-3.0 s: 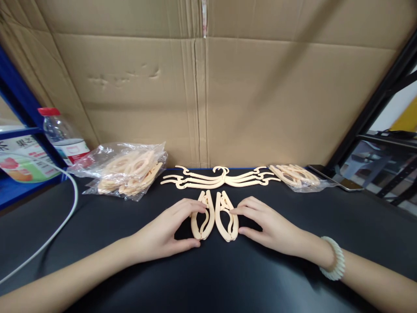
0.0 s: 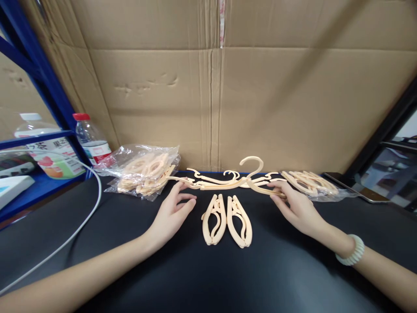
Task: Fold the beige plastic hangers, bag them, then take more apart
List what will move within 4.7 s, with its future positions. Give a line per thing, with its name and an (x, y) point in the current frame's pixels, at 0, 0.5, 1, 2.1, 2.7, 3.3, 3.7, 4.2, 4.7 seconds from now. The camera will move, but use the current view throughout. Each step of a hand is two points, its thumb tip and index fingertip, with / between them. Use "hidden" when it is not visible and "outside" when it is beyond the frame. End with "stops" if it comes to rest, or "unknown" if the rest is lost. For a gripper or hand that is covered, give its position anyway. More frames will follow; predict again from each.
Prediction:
beige plastic folding hanger: (246, 180) (234, 185) (233, 187) (236, 200) (232, 185) (239, 233) (232, 229) (234, 227) (235, 226)
left hand: (197, 200)/(192, 182) (202, 205)/(207, 198) (206, 207)/(210, 205) (204, 202)/(207, 209) (201, 198)/(202, 205) (215, 208)/(208, 217) (221, 216)/(214, 223) (226, 228)/(218, 225) (228, 233)/(223, 228)
right hand: (273, 195)/(268, 187) (268, 203)/(259, 196) (270, 203)/(256, 194) (282, 196)/(267, 189) (272, 198)/(267, 187) (269, 207)/(274, 206) (260, 265)/(235, 233) (261, 283)/(238, 222) (259, 270)/(239, 221)

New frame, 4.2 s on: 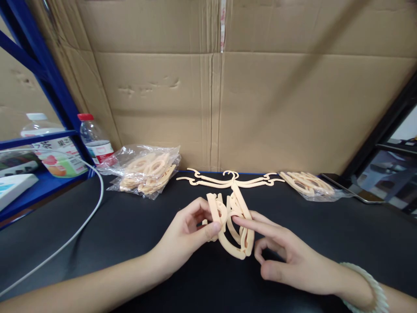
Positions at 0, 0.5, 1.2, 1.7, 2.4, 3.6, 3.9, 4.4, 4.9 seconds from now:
beige plastic folding hanger: hidden hidden hidden hidden (215, 211) (203, 205) stops
beige plastic folding hanger: hidden hidden hidden hidden (238, 218) (224, 208) stops
beige plastic folding hanger: (233, 223) (234, 222) (233, 226) (232, 230) (262, 210) (245, 209) stops
left hand: (225, 224)/(217, 221) (226, 228)/(222, 224) (224, 221)/(221, 220) (226, 225)/(220, 224) (221, 263)/(242, 246) (222, 259)/(236, 224) (205, 209)/(213, 200) (197, 198)/(199, 194) (199, 200)/(202, 198)
right hand: (257, 275)/(236, 219) (255, 264)/(237, 218) (258, 272)/(233, 231) (258, 279)/(231, 235) (261, 216)/(253, 207) (256, 233)/(244, 210) (268, 199)/(257, 194) (267, 194)/(260, 185) (268, 195)/(261, 184)

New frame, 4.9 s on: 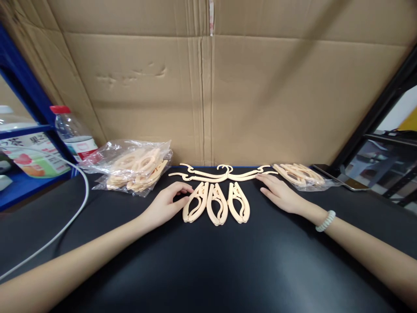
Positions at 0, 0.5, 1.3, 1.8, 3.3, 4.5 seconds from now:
beige plastic folding hanger: (227, 176) (227, 176) (233, 164) (237, 162) (224, 173) (227, 197)
left hand: (191, 196)/(194, 193) (188, 194)/(193, 194) (189, 189)/(192, 190) (186, 188)/(185, 174) (189, 196)/(197, 182) (192, 189)/(187, 195)
right hand: (261, 188)/(254, 177) (259, 184)/(251, 175) (264, 177)/(263, 177) (267, 179)/(262, 176) (267, 187)/(257, 183) (264, 184)/(264, 173)

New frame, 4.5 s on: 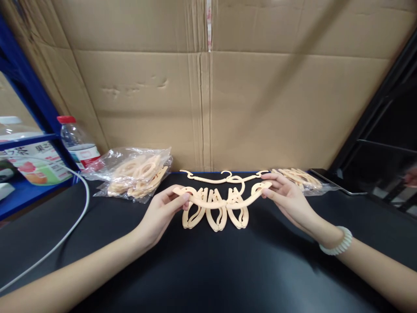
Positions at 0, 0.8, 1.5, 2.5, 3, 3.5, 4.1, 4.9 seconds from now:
beige plastic folding hanger: (195, 210) (195, 210) (195, 210) (195, 210) (195, 210) (195, 204) stops
beige plastic folding hanger: (237, 210) (237, 210) (237, 210) (237, 210) (237, 210) (236, 209) (232, 203) (232, 206)
beige plastic folding hanger: (225, 203) (226, 237) (227, 229) (233, 226) (261, 201) (252, 201) (250, 198) (251, 204)
left hand: (192, 195)/(187, 201) (214, 216)/(212, 225) (218, 221)/(220, 222) (214, 223)/(217, 212) (211, 247)/(230, 230) (212, 250)/(227, 228) (214, 245)/(225, 221) (177, 203)/(186, 202)
right hand: (262, 190)/(262, 179) (245, 242)/(227, 228) (245, 246)/(226, 221) (249, 238)/(230, 216) (256, 203)/(255, 201) (248, 237)/(238, 201) (234, 230)/(232, 198) (258, 195)/(251, 193)

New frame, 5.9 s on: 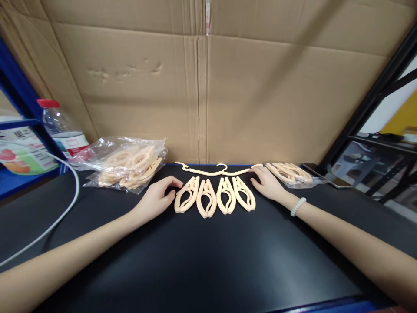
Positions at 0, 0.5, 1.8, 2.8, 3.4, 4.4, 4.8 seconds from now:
beige plastic folding hanger: (221, 172) (221, 172) (231, 156) (214, 170) (218, 174) (211, 168) (214, 188)
left hand: (175, 191)/(182, 188) (175, 191)/(182, 188) (176, 190)/(181, 187) (186, 196)/(188, 173) (186, 197)/(192, 179) (185, 194)/(190, 181) (184, 184)/(180, 184)
right hand: (253, 178)/(247, 173) (250, 176)/(246, 176) (259, 168)/(257, 170) (254, 185)/(247, 184) (272, 184)/(257, 178) (260, 182)/(256, 170) (259, 178)/(251, 178)

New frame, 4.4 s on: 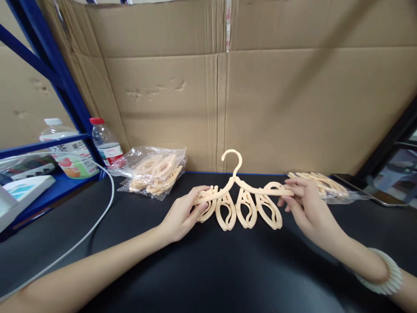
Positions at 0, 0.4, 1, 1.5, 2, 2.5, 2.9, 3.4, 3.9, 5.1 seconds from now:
beige plastic folding hanger: (234, 179) (238, 200) (242, 237) (243, 238) (244, 234) (245, 237) (244, 237) (241, 243) (223, 232) (187, 203)
left hand: (206, 203)/(210, 190) (206, 194)/(202, 193) (230, 215)/(225, 222) (234, 227)/(233, 225) (233, 231)/(232, 231) (233, 234)/(235, 236) (234, 229)/(238, 223) (237, 231)/(237, 227) (225, 214)/(223, 217) (232, 241)/(227, 210)
right hand: (286, 196)/(281, 182) (286, 191)/(275, 190) (263, 234)/(262, 230) (267, 248)/(243, 238) (269, 250)/(246, 230) (271, 256)/(245, 232) (268, 280)/(243, 234) (268, 306)/(240, 263) (266, 307)/(236, 250) (248, 253)/(237, 215)

